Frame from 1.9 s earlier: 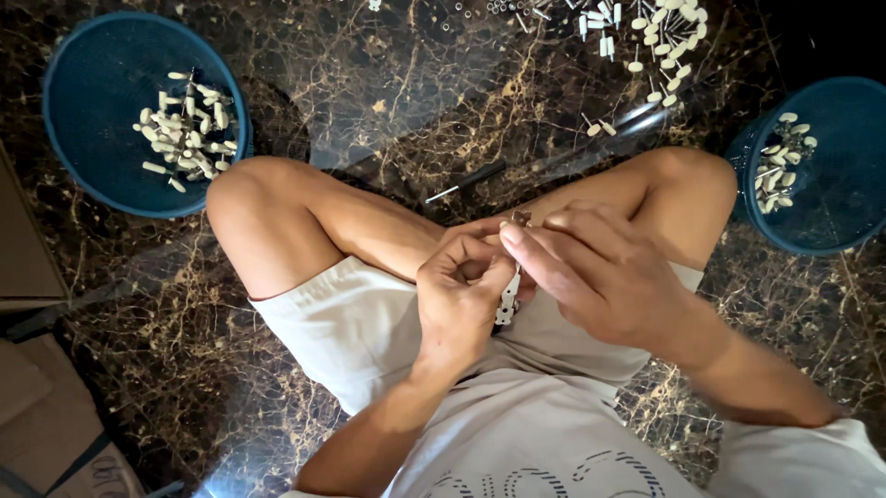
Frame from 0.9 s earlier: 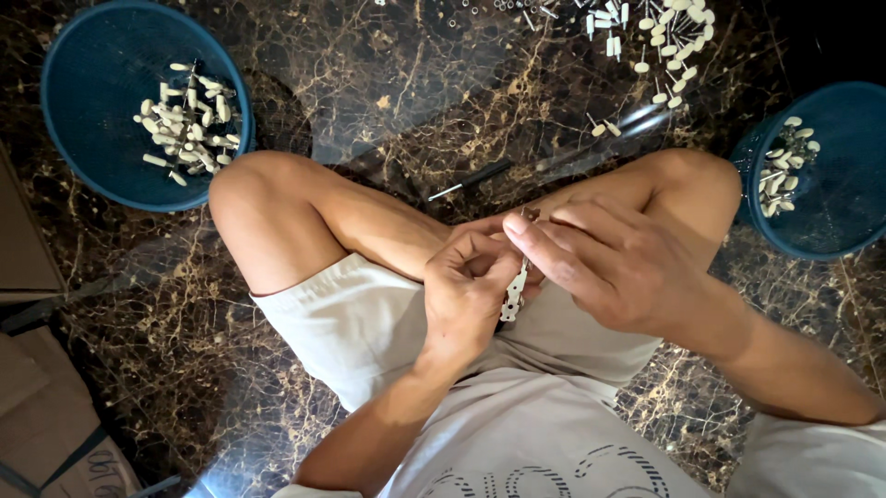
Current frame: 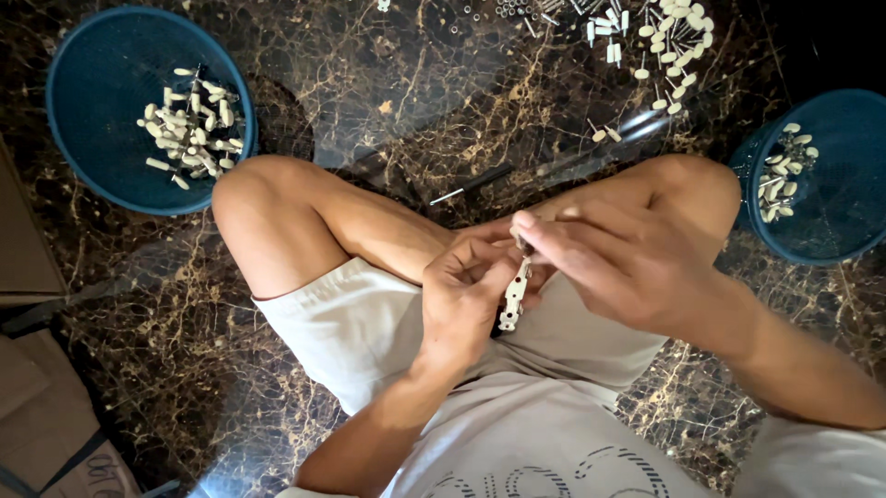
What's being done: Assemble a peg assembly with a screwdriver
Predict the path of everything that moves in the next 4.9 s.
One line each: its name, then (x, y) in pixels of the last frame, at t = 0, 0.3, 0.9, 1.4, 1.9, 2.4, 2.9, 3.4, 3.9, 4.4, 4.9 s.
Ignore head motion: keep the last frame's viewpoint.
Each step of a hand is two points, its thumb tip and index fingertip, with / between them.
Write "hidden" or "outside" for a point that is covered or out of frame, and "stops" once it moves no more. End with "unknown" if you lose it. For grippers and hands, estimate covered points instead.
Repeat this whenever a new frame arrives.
metal tuning peg assembly with cream knobs: (519, 277) (504, 260) (497, 267) (518, 248) (514, 247) (517, 247) (516, 247) (518, 234) (522, 231) (494, 222) (502, 224)
black-handled screwdriver: (472, 185) (472, 185) (475, 181) (739, 272) (638, 278) (632, 273) (616, 274) (591, 298) (603, 315) (592, 285) (578, 283)
left hand: (518, 256)/(517, 263) (500, 251)/(500, 265) (496, 269)/(483, 282) (507, 249)/(496, 267) (505, 243)/(502, 256) (508, 246)/(499, 258) (511, 241)/(499, 260) (512, 253)/(501, 261) (519, 247)/(510, 261) (490, 237)/(482, 246) (493, 233)/(484, 240)
right hand: (556, 230)/(528, 220) (601, 194)/(609, 175) (497, 182)/(496, 170) (773, 299)/(838, 263) (653, 300)/(700, 270) (645, 296)/(688, 265) (623, 302)/(649, 260) (613, 364)/(646, 362) (644, 384)/(676, 376) (613, 328)/(645, 308) (567, 289)/(584, 259)

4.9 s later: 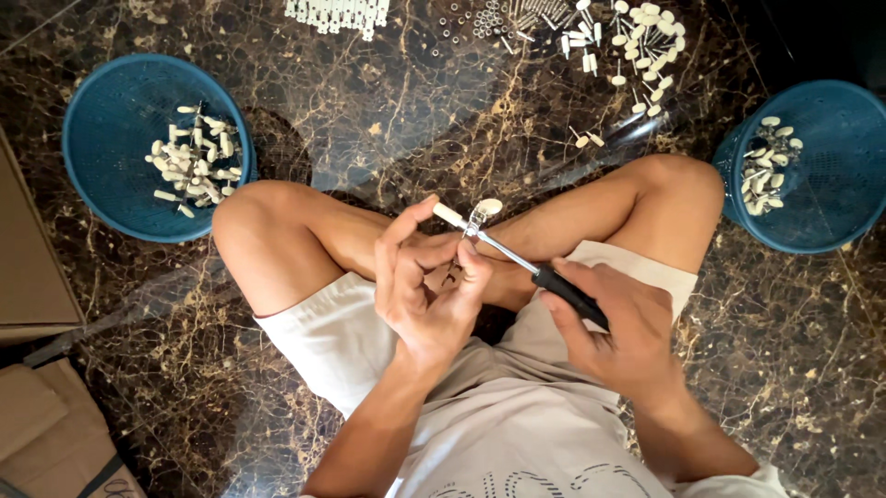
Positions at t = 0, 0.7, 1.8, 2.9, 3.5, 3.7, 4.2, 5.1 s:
metal tuning peg assembly with cream knobs: (471, 228) (481, 235) (491, 236) (477, 235) (478, 241) (477, 241) (480, 232) (470, 237)
left hand: (462, 237)/(455, 244) (471, 240)/(466, 249) (481, 243)/(474, 254) (450, 219)/(459, 203) (456, 223)/(466, 218) (456, 222)/(466, 217) (468, 228)/(466, 246) (450, 226)/(458, 240)
right hand: (540, 287)/(552, 257) (541, 286)/(566, 262) (547, 279)/(564, 265) (552, 272)/(534, 259) (553, 274)/(530, 268) (560, 272)/(534, 270) (548, 269)/(522, 262) (557, 274)/(544, 270)

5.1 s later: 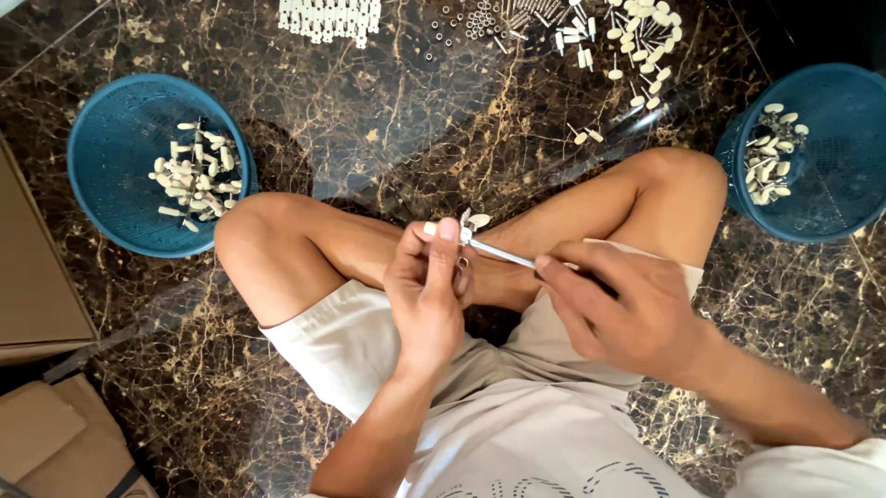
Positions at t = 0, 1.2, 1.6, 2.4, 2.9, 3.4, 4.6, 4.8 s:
metal tuning peg assembly with cream knobs: (465, 237) (528, 252) (527, 268) (532, 270) (525, 266) (536, 273) (534, 256) (534, 255)
black-handled screwdriver: (554, 271) (590, 296) (600, 299) (618, 306) (611, 288) (632, 332) (621, 305) (623, 304)
left hand: (444, 226)/(453, 241) (499, 234)/(577, 289) (497, 239)/(549, 278) (474, 246)/(562, 263) (469, 262)/(554, 250) (500, 246)/(571, 275) (496, 278)/(557, 256) (502, 281)/(559, 259)
right hand: (550, 271)/(538, 268) (568, 306)/(582, 363) (579, 298)/(616, 348) (593, 347)/(655, 342) (600, 276)/(638, 330) (646, 413)/(674, 415) (649, 316)/(676, 358) (661, 314)/(666, 354)

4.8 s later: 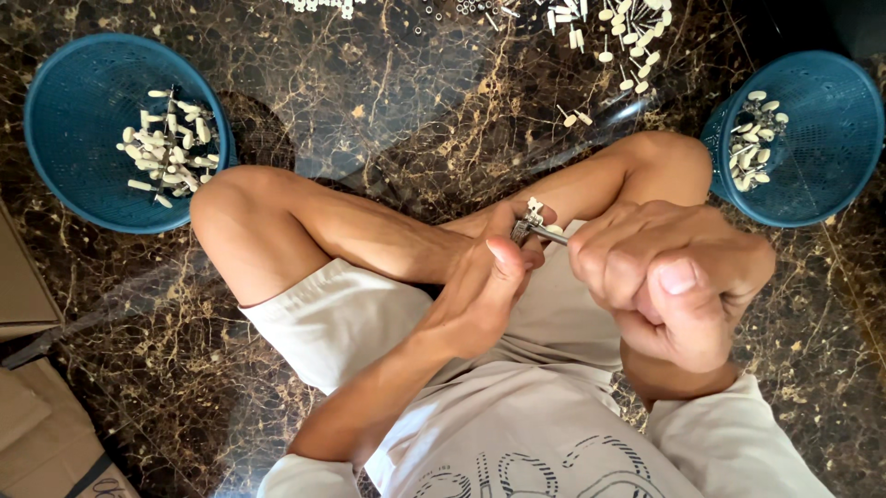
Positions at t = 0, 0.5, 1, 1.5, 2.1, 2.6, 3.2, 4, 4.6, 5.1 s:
metal tuning peg assembly with cream knobs: (527, 225) (505, 239) (519, 229) (524, 243) (518, 234) (513, 229) (518, 235) (512, 227) (546, 270) (543, 274)
black-handled screwdriver: (623, 263) (694, 273) (614, 267) (595, 285) (598, 268) (587, 281) (605, 258) (590, 264) (572, 286) (584, 270)
left hand: (496, 247)/(550, 233) (496, 239)/(543, 216) (503, 258)/(500, 226) (507, 253)/(525, 272) (493, 248)/(513, 267) (492, 247)/(516, 260) (497, 252)/(512, 273) (486, 251)/(509, 267) (535, 283)/(521, 279) (528, 284)/(524, 276)
right hand: (665, 268)/(663, 314) (642, 263)/(661, 262) (544, 259)/(552, 230) (541, 260)/(540, 253) (535, 246)/(541, 267) (535, 242)/(536, 224) (535, 249)/(541, 271) (534, 244)/(539, 235) (570, 277)/(551, 310) (548, 287)/(544, 283)

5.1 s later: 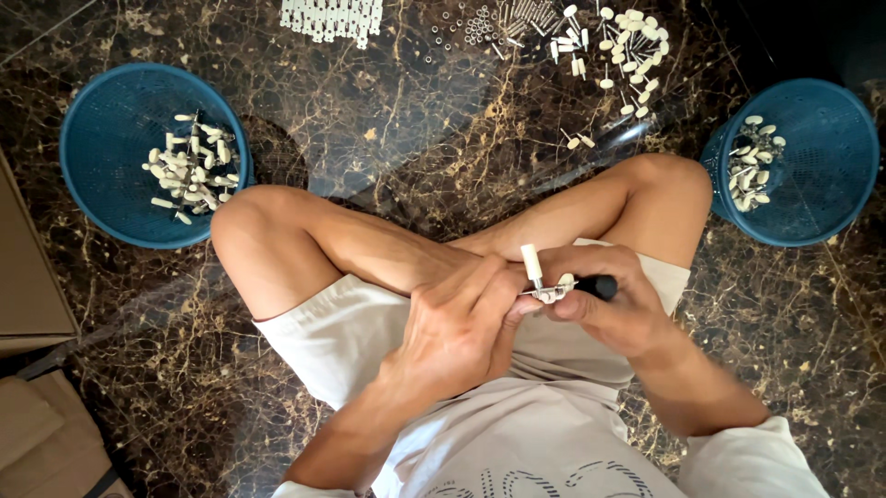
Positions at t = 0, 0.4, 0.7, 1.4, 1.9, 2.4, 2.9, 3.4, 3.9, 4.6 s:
metal tuning peg assembly with cream knobs: (547, 289) (538, 272) (523, 253) (515, 246) (524, 251) (523, 250) (516, 243) (515, 241) (514, 238) (524, 245)
black-handled screwdriver: (587, 286) (593, 293) (594, 278) (605, 259) (587, 288) (590, 265) (600, 274) (588, 286) (583, 277) (584, 286)
left hand: (533, 299)/(529, 291) (523, 289)/(525, 289) (509, 277)/(523, 296) (500, 270)/(506, 292) (510, 273)/(514, 300) (510, 274)/(507, 298) (502, 266)/(503, 291) (502, 263)/(505, 285) (504, 262)/(500, 288) (510, 269)/(507, 295)
right hand: (552, 302)/(548, 299) (537, 289)/(543, 277) (549, 273)/(545, 285) (540, 264)/(552, 255) (553, 262)/(558, 295) (543, 272)/(554, 291) (535, 267)/(543, 236) (523, 271)/(538, 234) (548, 252)/(537, 242) (544, 272)/(545, 238)

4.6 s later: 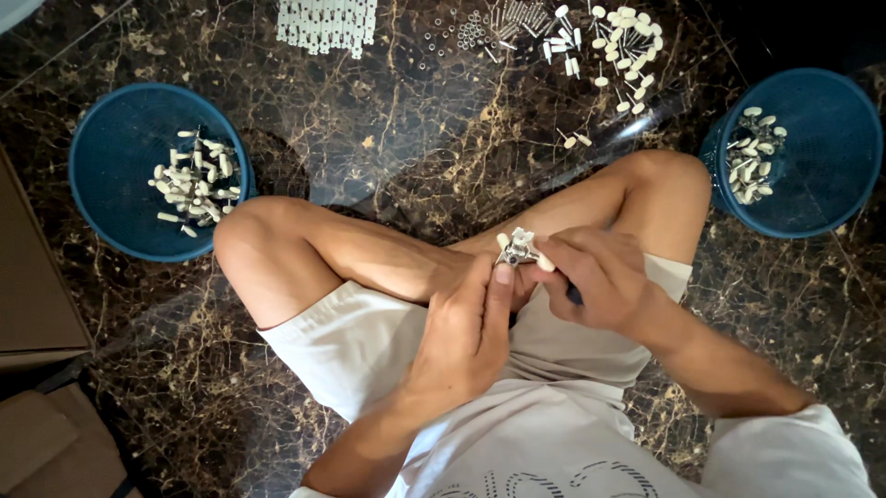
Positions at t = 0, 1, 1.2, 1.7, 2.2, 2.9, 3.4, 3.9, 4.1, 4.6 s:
metal tuning peg assembly with cream knobs: (518, 249) (516, 249) (514, 249) (515, 249) (513, 249) (518, 247) (527, 264) (529, 267) (515, 256) (526, 258)
black-handled screwdriver: (579, 288) (581, 290) (574, 288) (576, 289) (587, 269) (586, 290) (589, 267) (595, 278) (599, 272) (600, 265)
left hand: (504, 272)/(503, 299) (501, 272)/(507, 297) (501, 272)/(502, 296) (502, 269)/(504, 301) (501, 271)/(504, 297) (504, 270)/(509, 286) (517, 289)/(522, 280) (517, 289)/(526, 303) (508, 277)/(520, 292) (515, 277)/(526, 303)
right hand: (538, 275)/(539, 241) (531, 273)/(537, 242) (538, 239)/(538, 293) (538, 242)/(539, 293) (537, 262)/(537, 253) (544, 272)/(547, 245) (550, 238)/(549, 283) (557, 282)/(556, 308) (546, 256)/(540, 257) (550, 272)/(561, 296)

